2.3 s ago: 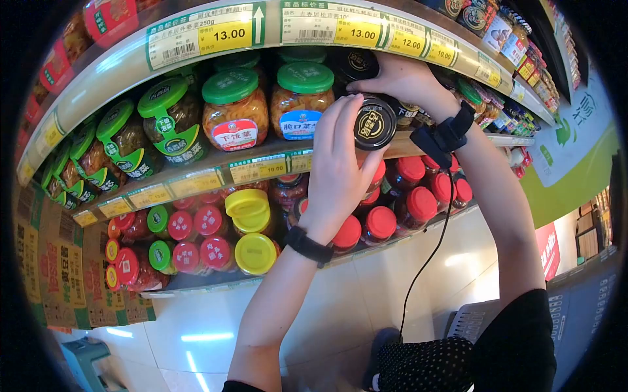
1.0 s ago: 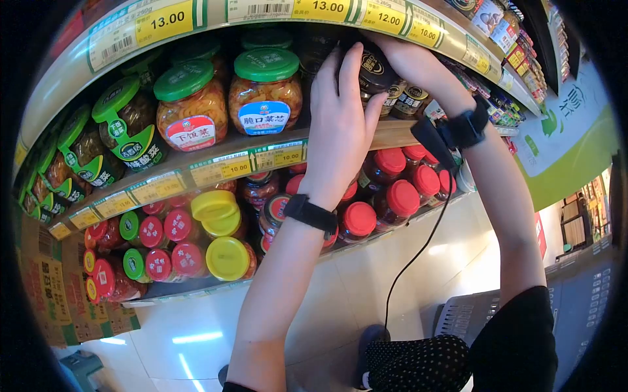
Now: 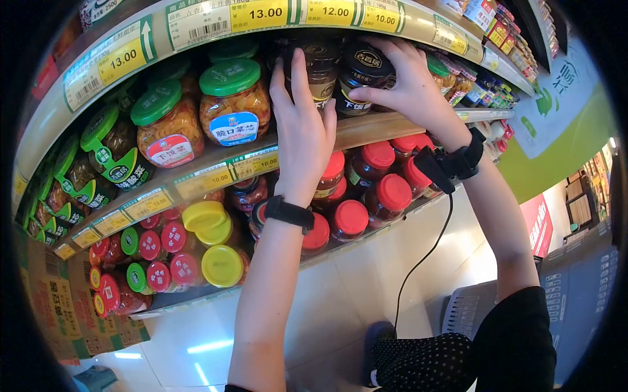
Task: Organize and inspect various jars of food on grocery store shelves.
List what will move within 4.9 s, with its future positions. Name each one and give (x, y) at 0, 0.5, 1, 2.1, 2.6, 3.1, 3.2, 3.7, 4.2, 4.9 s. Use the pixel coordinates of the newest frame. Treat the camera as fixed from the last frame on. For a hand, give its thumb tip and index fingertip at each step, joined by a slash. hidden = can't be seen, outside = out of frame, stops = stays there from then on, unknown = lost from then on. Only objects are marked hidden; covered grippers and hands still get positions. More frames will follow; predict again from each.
left hand: (331, 100)/(294, 51) (332, 101)/(294, 53) (331, 101)/(297, 52) (333, 101)/(291, 52) (327, 119)/(298, 65) unknown
right hand: (355, 92)/(368, 38) (388, 40)/(380, 28) (392, 57)/(385, 44) (356, 32)/(354, 20) (356, 29)/(353, 18) (367, 27)/(364, 15) (367, 27)/(364, 15) (398, 85)/(407, 48) (399, 123)/(417, 87) (409, 67)/(401, 52)

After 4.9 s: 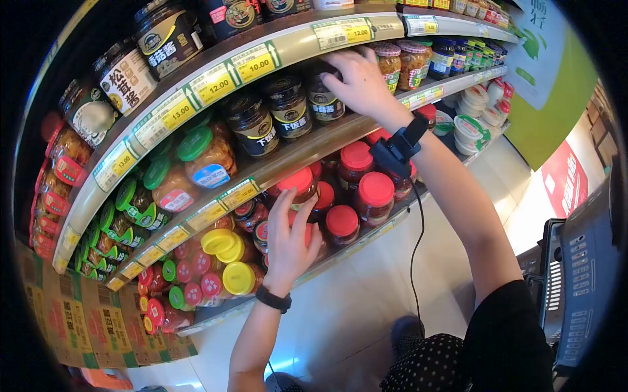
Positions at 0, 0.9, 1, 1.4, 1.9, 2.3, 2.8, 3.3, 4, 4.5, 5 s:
green-lidded jar of mixed pickles: (360, 77) (360, 77) (360, 77) (362, 79) (361, 109) (178, 193) (126, 236) (105, 239) (104, 221) (138, 200) (131, 206)
left hand: (313, 227)/(312, 199) (308, 232)/(307, 206) (308, 233)/(306, 206) (324, 235)/(325, 207) (331, 208)/(312, 168) (207, 195)/(124, 167) (155, 262)/(90, 214) (65, 259)/(94, 208) (83, 262)/(71, 217) (193, 289)/(62, 238) (185, 303)/(63, 242)
right hand: (324, 78)/(317, 66) (322, 93)/(319, 80) (360, 70)/(365, 63) (348, 75)/(377, 49) (341, 134)/(373, 72) (159, 274)/(95, 167) (54, 186)/(74, 210) (79, 273)/(76, 182) (83, 272)/(96, 191) (175, 158)/(104, 181) (161, 156)/(97, 185)

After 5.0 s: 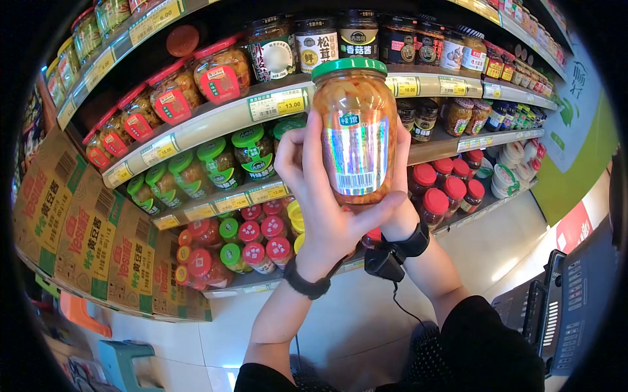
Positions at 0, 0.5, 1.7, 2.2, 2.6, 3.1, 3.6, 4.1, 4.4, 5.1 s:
green-lidded jar of mixed pickles: (354, 132) (356, 127) (440, 115) (434, 118) (440, 119) (437, 119) (430, 117) (424, 116) stops
left hand: (404, 195)/(306, 116) (406, 191)/(311, 109) (452, 168)/(443, 138) (445, 152)/(438, 123) (449, 151)/(440, 124) (458, 152)/(442, 124) (467, 148)/(449, 122) (464, 159)/(464, 131) (470, 133)/(476, 112) (451, 124)/(456, 101)
right hand: (405, 116)/(347, 104) (407, 114)/(347, 105) (445, 128)/(466, 109) (450, 121)/(456, 113) (449, 131)/(455, 122) (444, 143)/(458, 122) (454, 143)/(457, 125) (492, 118)/(491, 119) (498, 113)/(501, 112) (484, 105)/(482, 90)

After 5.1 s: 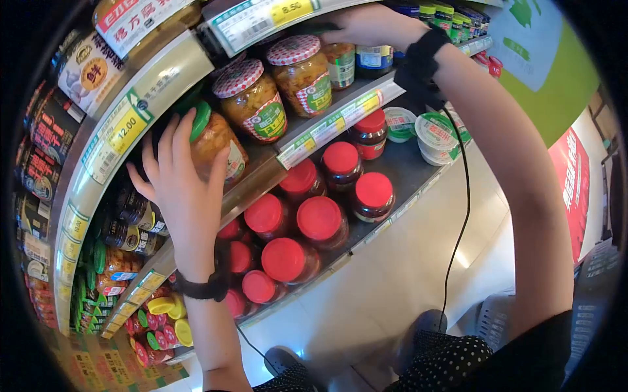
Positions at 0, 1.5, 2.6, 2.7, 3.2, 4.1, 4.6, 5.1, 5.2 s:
left hand: (219, 152)/(191, 111) (305, 73)/(296, 46) (260, 71)/(276, 48) (259, 71)/(275, 46) (261, 73)/(277, 46) (297, 65)/(278, 49) (306, 53)/(283, 37) (309, 59)/(289, 37) (309, 59)/(290, 36)
right hand: (322, 41)/(309, 13) (324, 43)/(313, 17) (302, 17)/(301, 5) (303, 16)/(302, 4) (297, 14)/(296, 4) (312, 40)/(314, 28) (349, 124)/(365, 73) (385, 76)/(402, 35) (390, 47)/(404, 10)

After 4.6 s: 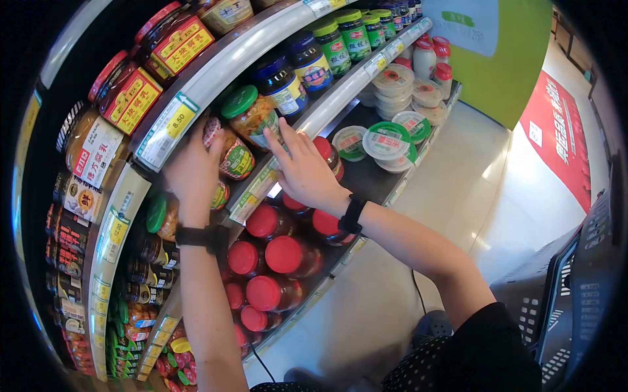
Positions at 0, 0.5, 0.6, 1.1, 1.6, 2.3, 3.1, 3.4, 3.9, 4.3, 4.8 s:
right hand: (279, 173)/(269, 130) (291, 123)/(285, 82) (285, 95)/(280, 56) (277, 97)/(304, 50) (278, 97)/(298, 51) (272, 89)/(293, 47) (272, 83)/(288, 53) (274, 75)/(292, 56) (266, 81)/(266, 49) (262, 78)/(261, 48) (251, 77)/(257, 57)

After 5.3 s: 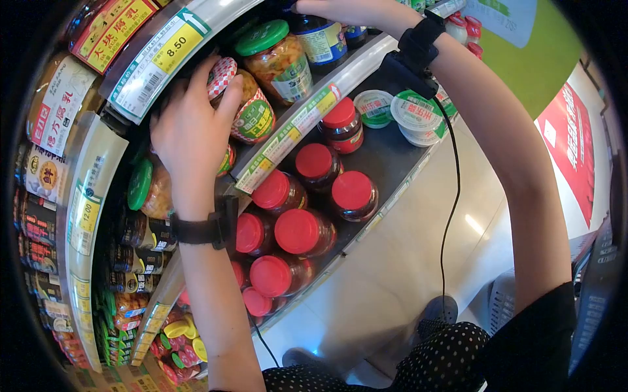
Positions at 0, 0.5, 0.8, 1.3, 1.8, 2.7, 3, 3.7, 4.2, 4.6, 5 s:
blue-lidded dark jar: (320, 37) (320, 38) (318, 38) (315, 26) stops
right hand: (299, 8)/(315, 0) (297, 5)/outside (307, 6)/outside outside (328, 3)/outside outside outside (380, 0)/outside outside outside outside

